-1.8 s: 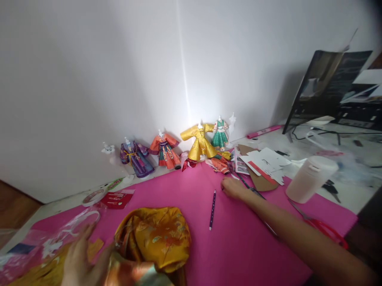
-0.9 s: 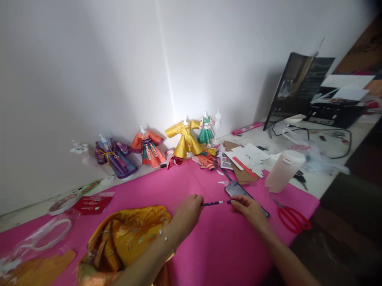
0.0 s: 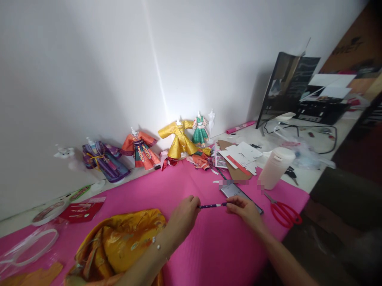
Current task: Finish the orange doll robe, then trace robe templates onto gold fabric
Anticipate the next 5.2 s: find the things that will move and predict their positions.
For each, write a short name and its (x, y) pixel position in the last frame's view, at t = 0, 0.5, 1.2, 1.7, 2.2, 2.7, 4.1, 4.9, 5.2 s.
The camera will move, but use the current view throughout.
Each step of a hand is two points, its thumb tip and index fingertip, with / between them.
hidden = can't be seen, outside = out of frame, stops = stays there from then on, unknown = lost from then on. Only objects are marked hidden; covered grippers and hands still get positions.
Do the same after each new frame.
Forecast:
purple polka-dot pen: (206, 207) (207, 207) (207, 207) (207, 208) (206, 207) (191, 211) (169, 226) (174, 235) (169, 239)
purple pen cap: (225, 204) (225, 206) (226, 205) (225, 207) (221, 226) (217, 246) (203, 244) (211, 251) (210, 256)
left hand: (197, 208)/(199, 212) (197, 208)/(198, 211) (197, 208)/(198, 211) (196, 208)/(198, 212) (199, 207)/(199, 211) (185, 213)/(186, 217) (182, 224)/(173, 227) (186, 233)/(176, 236) (181, 236)/(173, 240)

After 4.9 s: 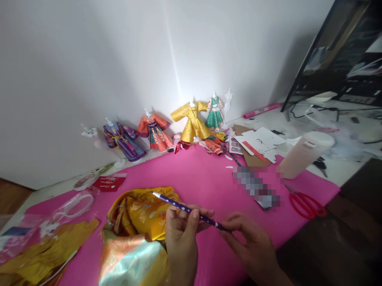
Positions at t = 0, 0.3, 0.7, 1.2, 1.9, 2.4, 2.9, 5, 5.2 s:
purple polka-dot pen: (187, 210) (181, 212) (174, 214) (177, 216) (181, 216) (186, 219) (184, 228) hidden hidden
purple pen cap: (223, 227) (219, 231) (221, 231) (216, 228) (222, 226) (228, 239) (227, 241) hidden hidden
large gold brocade fabric: (140, 237) (140, 237) (140, 237) (140, 237) (140, 237) (140, 237) (140, 237) (140, 237) outside
left hand: (200, 208)/(189, 210) (195, 211)/(186, 213) (189, 210)/(182, 213) (189, 211)/(184, 214) (194, 212)/(185, 214) (199, 217)/(188, 215) (203, 225)/(192, 228) (100, 284)/(95, 282) outside/(111, 277)
right hand: (221, 229)/(222, 234) (221, 234)/(221, 238) (226, 227)/(220, 222) (220, 231)/(228, 228) (218, 230)/(226, 230) (224, 241)/(225, 248) (229, 238)/(228, 262) (217, 223)/(211, 213) (179, 240)/(176, 222)

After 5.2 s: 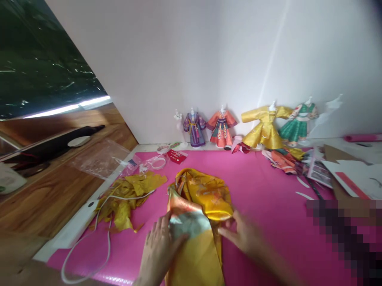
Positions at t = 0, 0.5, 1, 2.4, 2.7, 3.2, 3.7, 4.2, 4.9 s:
large gold brocade fabric: (197, 221) (230, 222) (233, 221) (234, 224) (234, 231) (228, 227) (202, 226) (212, 225) (228, 226)
left hand: (180, 230)/(172, 216) (218, 225)/(205, 194) (177, 196)/(179, 193) (159, 195)/(159, 194) (185, 197)/(181, 191) (199, 186)/(203, 186) (165, 174)/(165, 169) (174, 206)/(168, 211) (169, 163)/(162, 167)
right hand: (226, 225)/(224, 210) (260, 175)/(258, 190) (286, 168)/(287, 172) (304, 251)/(292, 243) (317, 264)/(301, 253) unknown

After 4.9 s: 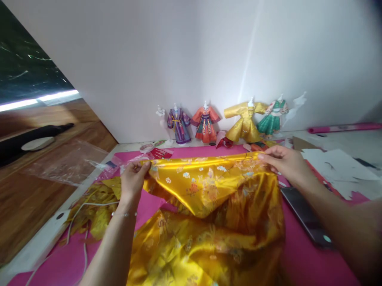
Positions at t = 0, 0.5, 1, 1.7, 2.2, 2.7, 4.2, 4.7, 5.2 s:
large gold brocade fabric: (209, 221) (210, 218) (214, 220) (210, 224) (201, 230) (200, 230) (177, 233) (181, 208) (187, 203)
left hand: (150, 163)/(143, 168) (174, 175)/(172, 177) (183, 189)/(181, 193) unknown
right hand: (256, 154)/(262, 157) (258, 162)/(254, 157) (258, 185)/(256, 184) (265, 183)/(266, 186) (268, 200)/(270, 203) (260, 209)/(264, 215) (220, 231)/(220, 237) (197, 185)/(192, 184) unknown

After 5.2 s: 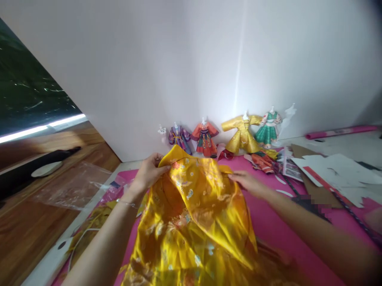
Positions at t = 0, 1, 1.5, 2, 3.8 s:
large gold brocade fabric: (194, 222) (223, 219) (229, 249) (236, 254) (235, 255)
red-handled scissors: hidden hidden hidden outside (257, 263)
left hand: (173, 166)/(165, 164) (179, 170)/(178, 165) (174, 232)/(187, 232) (205, 213)/(218, 207) (219, 218)/(220, 222)

